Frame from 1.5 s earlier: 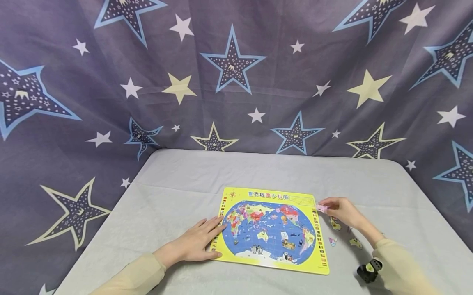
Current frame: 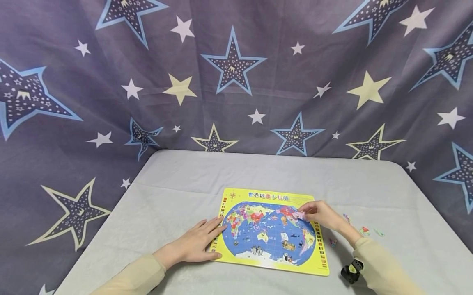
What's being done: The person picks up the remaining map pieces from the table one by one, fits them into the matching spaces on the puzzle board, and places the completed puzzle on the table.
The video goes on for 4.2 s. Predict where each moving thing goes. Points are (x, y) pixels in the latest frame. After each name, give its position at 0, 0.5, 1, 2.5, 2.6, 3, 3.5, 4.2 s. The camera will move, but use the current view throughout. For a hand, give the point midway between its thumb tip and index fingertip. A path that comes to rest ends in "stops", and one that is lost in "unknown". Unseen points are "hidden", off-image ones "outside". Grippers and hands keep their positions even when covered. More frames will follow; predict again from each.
right hand: (295, 214) (291, 215) (290, 215) stops

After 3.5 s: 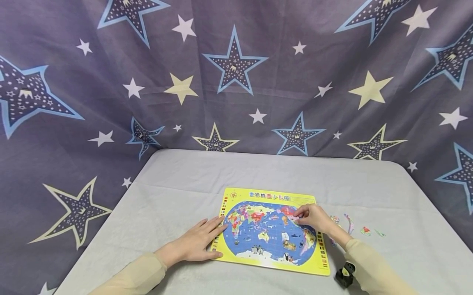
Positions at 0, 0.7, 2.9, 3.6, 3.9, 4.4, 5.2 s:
right hand: (289, 218) (289, 218) (308, 216) (325, 214) (334, 215) (347, 215) (362, 220)

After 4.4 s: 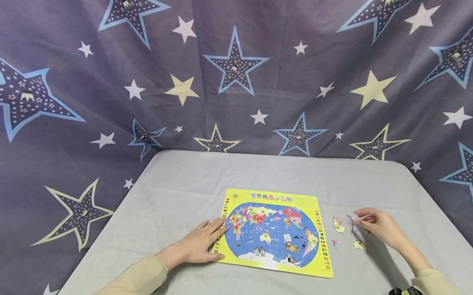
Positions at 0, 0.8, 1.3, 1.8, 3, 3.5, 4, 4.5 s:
right hand: (350, 217) (365, 221) (375, 225) (377, 230) stops

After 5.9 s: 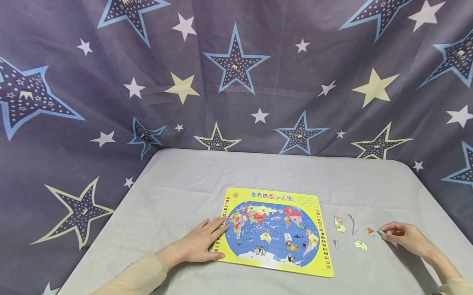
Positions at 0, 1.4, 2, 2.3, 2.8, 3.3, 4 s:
thin green map puzzle piece: (381, 233) (353, 223) (338, 220) (328, 220) (318, 220) (310, 222) (303, 224)
right hand: (376, 232) (347, 225) (334, 221) (325, 220) (314, 220) (306, 222) (301, 222)

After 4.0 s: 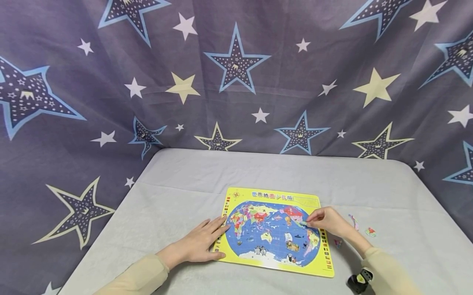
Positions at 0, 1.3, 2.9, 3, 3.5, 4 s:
right hand: (301, 222) (297, 224) (296, 222) (297, 222) (303, 219) (311, 217)

